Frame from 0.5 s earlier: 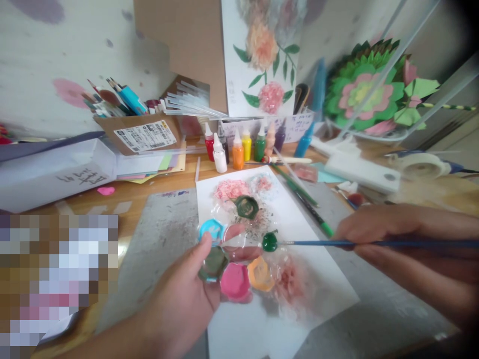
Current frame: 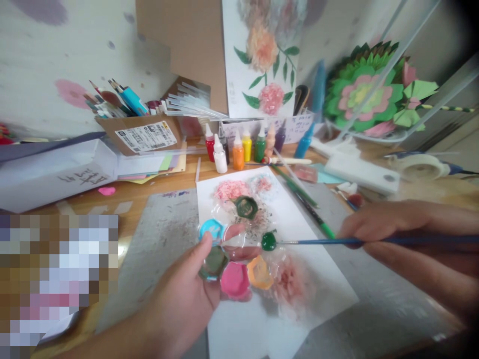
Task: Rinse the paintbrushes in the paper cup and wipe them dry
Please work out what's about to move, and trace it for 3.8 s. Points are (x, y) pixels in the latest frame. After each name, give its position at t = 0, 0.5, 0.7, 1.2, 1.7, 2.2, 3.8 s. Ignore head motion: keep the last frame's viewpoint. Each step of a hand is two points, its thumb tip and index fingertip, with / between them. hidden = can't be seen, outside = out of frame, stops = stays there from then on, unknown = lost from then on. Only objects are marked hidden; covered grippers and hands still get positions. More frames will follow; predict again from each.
thin blue paintbrush: (378, 250) (392, 257) (399, 260) (389, 252) (392, 253) (393, 256) (428, 259)

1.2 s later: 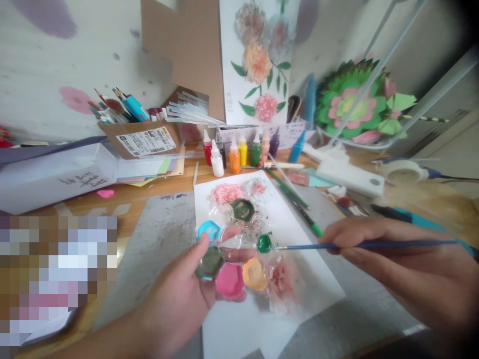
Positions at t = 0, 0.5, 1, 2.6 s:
thin blue paintbrush: (363, 244) (365, 245) (367, 248) (389, 247)
right hand: (338, 250)/(338, 249) (335, 236)/(334, 234) (344, 253)/(346, 251) (359, 249)/(360, 252)

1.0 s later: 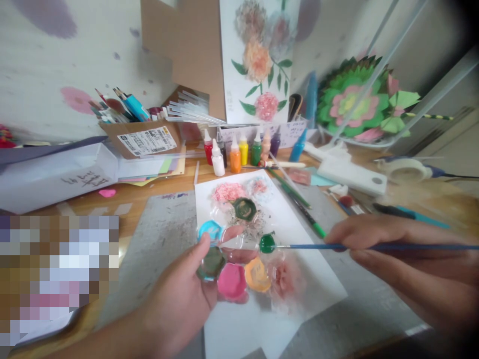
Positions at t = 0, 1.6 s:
thin blue paintbrush: (370, 247) (394, 246)
right hand: (347, 252)/(349, 250) (363, 248)/(364, 252)

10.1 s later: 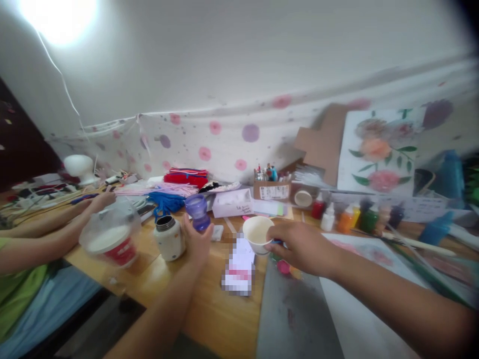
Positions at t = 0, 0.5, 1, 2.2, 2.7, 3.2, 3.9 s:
white paper cup: (258, 233) (265, 225) (236, 258) (229, 281) (355, 275) (478, 330) (438, 313)
purple plastic water bottle: hidden (204, 207) hidden hidden (195, 237) (249, 231) hidden
thin blue paintbrush: (275, 242) (284, 231) hidden (256, 288) (424, 302) outside hidden
right hand: (269, 245)/(274, 250) (274, 236)/(277, 236) (247, 275)/(251, 271) (242, 293)/(245, 302) (387, 298)/(379, 302) outside unknown

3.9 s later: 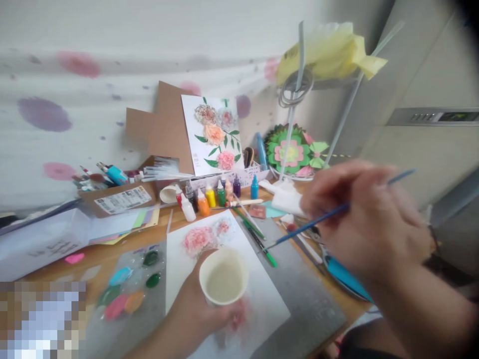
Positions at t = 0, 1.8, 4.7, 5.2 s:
white paper cup: (224, 280) (220, 270) (208, 263) (207, 270)
thin blue paintbrush: (333, 212) (228, 258) (219, 235) (211, 249)
thin blue paintbrush: hidden (247, 233) (225, 235) (220, 241)
left hand: (242, 302)/(230, 261) (225, 292)/(219, 255) (216, 278)/(203, 247) (220, 287)/(207, 253)
right hand: (356, 177)/(313, 203) (276, 231)/(273, 241) unknown

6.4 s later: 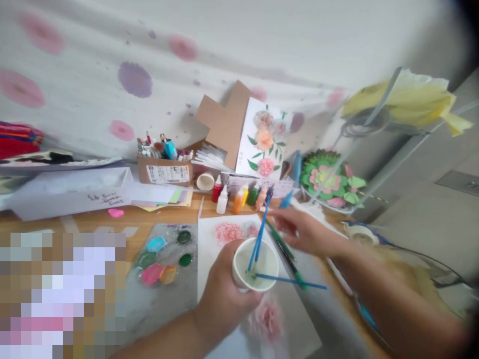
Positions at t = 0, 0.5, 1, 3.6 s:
white paper cup: (255, 267) (280, 313) (279, 320) (281, 315)
thin blue paintbrush: (255, 248) (324, 299) (310, 302) hidden
thin blue paintbrush: (263, 231) (324, 300) (310, 300) hidden
thin blue paintbrush: (290, 280) (343, 304) (349, 316) hidden
left hand: (261, 284)/(254, 246) (288, 349)/(280, 281) (286, 354)/(279, 281) (283, 335)/(284, 280)
right hand: (270, 240)/(262, 214) (313, 292)/(321, 302) (321, 323)/(321, 327) unknown

